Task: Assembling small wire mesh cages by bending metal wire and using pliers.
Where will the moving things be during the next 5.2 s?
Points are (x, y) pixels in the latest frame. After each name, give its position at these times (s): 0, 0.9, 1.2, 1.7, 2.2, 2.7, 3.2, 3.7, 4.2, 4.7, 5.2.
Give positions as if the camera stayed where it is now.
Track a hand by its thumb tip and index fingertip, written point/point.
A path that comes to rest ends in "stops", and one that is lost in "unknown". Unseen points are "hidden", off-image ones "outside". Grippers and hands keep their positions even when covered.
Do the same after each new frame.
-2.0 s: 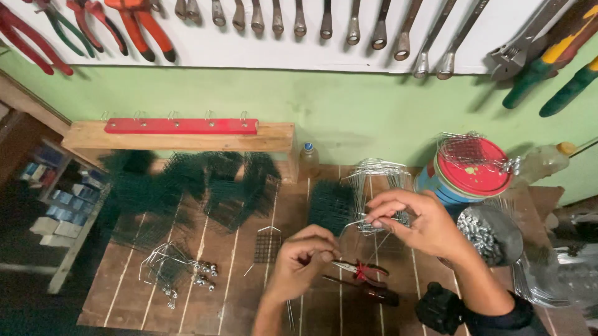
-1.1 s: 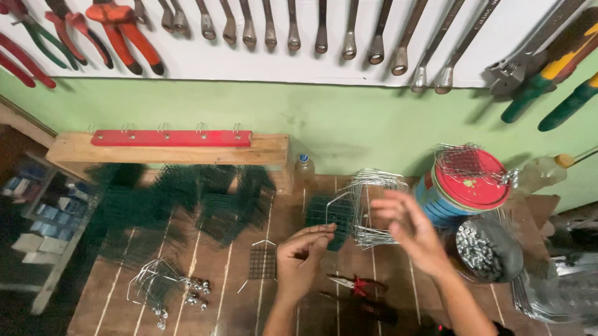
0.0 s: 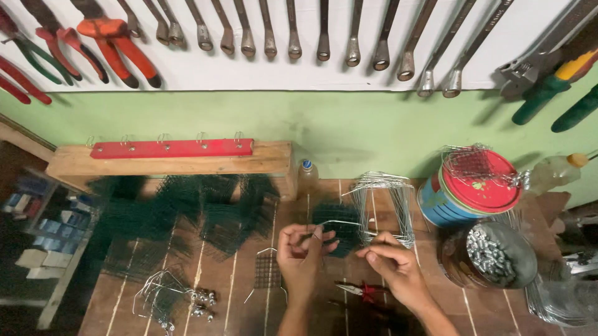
bent silver wire frame: (340, 229) (360, 220) (364, 220) (375, 224) (371, 226) (375, 224) (376, 227) (380, 223) (394, 231) (400, 229) (395, 227)
small green wire mesh piece: (338, 245) (358, 244) (363, 246) (374, 251) (371, 252) (375, 251) (376, 253) (380, 251) (390, 250) stops
left hand: (318, 231)/(309, 227) (345, 251)/(330, 220) (351, 255)/(337, 222) (350, 252)/(332, 221) (352, 253)/(344, 226) (360, 257)/(346, 228) (361, 257)/(346, 228) (366, 255)/(351, 226) (380, 261)/(370, 225) (375, 254)/(376, 219) (376, 250)/(369, 223)
right hand: (368, 257)/(360, 255) (386, 253)/(379, 245) (391, 256)/(385, 247) (400, 256)/(401, 256) (396, 258)/(398, 260) (396, 262)/(404, 253) (400, 260)/(392, 257) (404, 259)/(408, 253) (413, 245)/(419, 250) (425, 245)/(432, 246) (418, 247)/(425, 248)

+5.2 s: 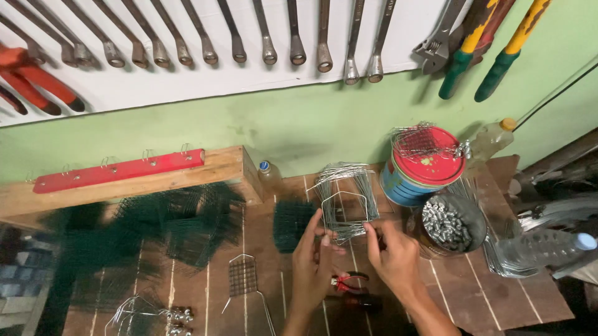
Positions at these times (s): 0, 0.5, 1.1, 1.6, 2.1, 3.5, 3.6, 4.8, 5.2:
bent silver wire frame: (345, 212) (348, 215) (343, 218) (343, 219) (342, 218) (352, 221) stops
small green wire mesh piece: (345, 232) (347, 238) (342, 239) (345, 240) (343, 242) (350, 243) stops
left hand: (327, 238)/(320, 212) (318, 237)/(314, 214) (329, 247)/(313, 216) (328, 246)/(313, 216) (325, 247)/(311, 214) (329, 261)/(325, 220) (330, 260)/(325, 219) stops
right hand: (369, 227)/(375, 228) (371, 229)/(377, 231) (366, 233)/(371, 229) (365, 248)/(374, 229) (369, 257)/(369, 247) (380, 258)/(378, 252) stops

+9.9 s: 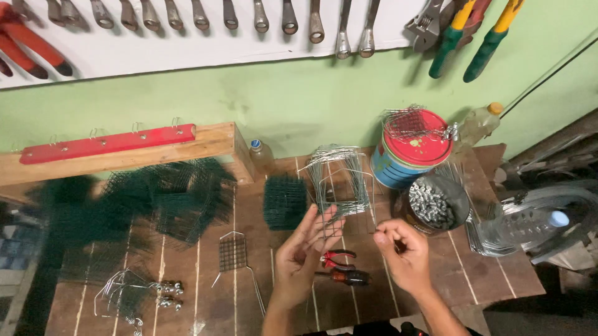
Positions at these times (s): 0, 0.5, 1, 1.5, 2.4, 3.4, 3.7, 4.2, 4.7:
bent silver wire frame: (347, 197) (346, 196) (358, 202) (360, 203) (355, 211) (355, 202) (355, 202) (363, 203) (364, 203)
small green wire mesh piece: (348, 222) (346, 222) (357, 228) (358, 230) (352, 230) (352, 219) (353, 221) (359, 221) (360, 221)
left hand: (321, 239)/(316, 204) (321, 240)/(314, 203) (331, 244)/(329, 208) (331, 245)/(327, 207) (316, 252)/(322, 213) (322, 239)/(324, 202) (322, 238)/(324, 202) (327, 238)/(332, 202) (329, 235)/(332, 201)
right hand: (378, 234)/(379, 234) (380, 235)/(377, 230) (388, 230)/(390, 236) (388, 231)/(389, 235) (383, 210)/(381, 208) (381, 199)/(381, 195) (381, 199)/(378, 198) (392, 198)/(390, 201) (393, 197)/(389, 203)

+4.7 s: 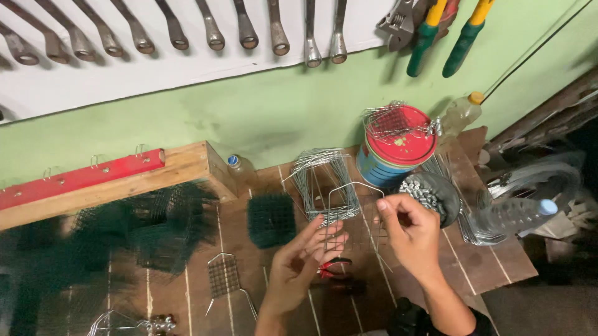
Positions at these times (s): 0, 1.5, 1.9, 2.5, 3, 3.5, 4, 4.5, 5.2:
bent silver wire frame: (354, 213) (350, 216) (347, 215) (349, 216) (347, 214) (343, 214) (334, 215) (352, 196) (351, 180)
small green wire mesh piece: (352, 232) (348, 233) (347, 233) (349, 234) (347, 232) (342, 234) (331, 239) (353, 227) (354, 214)
left hand: (322, 250)/(321, 215) (320, 252)/(317, 218) (318, 252)/(315, 217) (321, 253)/(320, 219) (319, 251)/(315, 219) (313, 256)/(309, 222) (300, 259)/(293, 221) (318, 239)/(322, 233) (324, 228)/(323, 222)
right hand: (383, 203)/(380, 209) (376, 210)/(375, 209) (386, 205)/(375, 205) (373, 208)/(372, 208) (386, 197)/(375, 207) (369, 202)/(367, 206) (355, 246)/(354, 232) (370, 231)/(366, 218) (374, 212)/(367, 205)

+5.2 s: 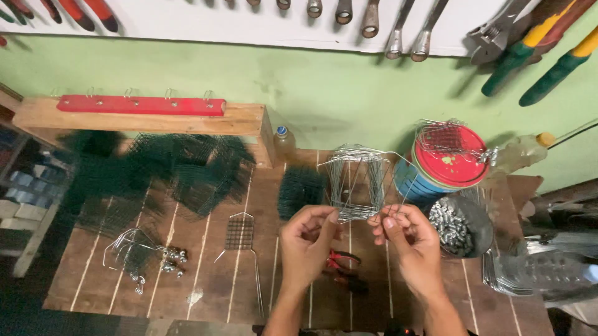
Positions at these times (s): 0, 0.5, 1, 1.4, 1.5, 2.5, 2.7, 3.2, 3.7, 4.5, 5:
bent silver wire frame: (376, 182) (364, 177) (366, 174) (369, 168) (370, 167) (356, 180) (353, 179) (354, 181) (349, 180) (343, 197) (340, 203)
small green wire mesh piece: (368, 215) (354, 211) (353, 210) (355, 203) (356, 203) (351, 214) (347, 215) (345, 212) (341, 211) (341, 221) (338, 227)
left hand: (335, 217)/(336, 212) (320, 208)/(322, 204) (317, 203)/(319, 199) (316, 205)/(320, 193) (316, 212)/(321, 193) (321, 208)/(317, 206) (313, 204)/(310, 204) (300, 201)/(308, 201) (307, 207)/(305, 204) (316, 202)/(309, 183) (312, 202)/(310, 191)
right hand: (388, 219)/(383, 211) (378, 215)/(372, 207) (375, 214)/(369, 205) (378, 212)/(371, 201) (378, 211)/(371, 201) (368, 222)/(362, 213) (362, 225)/(356, 216) (361, 220)/(355, 212) (355, 220)/(349, 214) (357, 234)/(351, 225) (353, 243)/(346, 232)

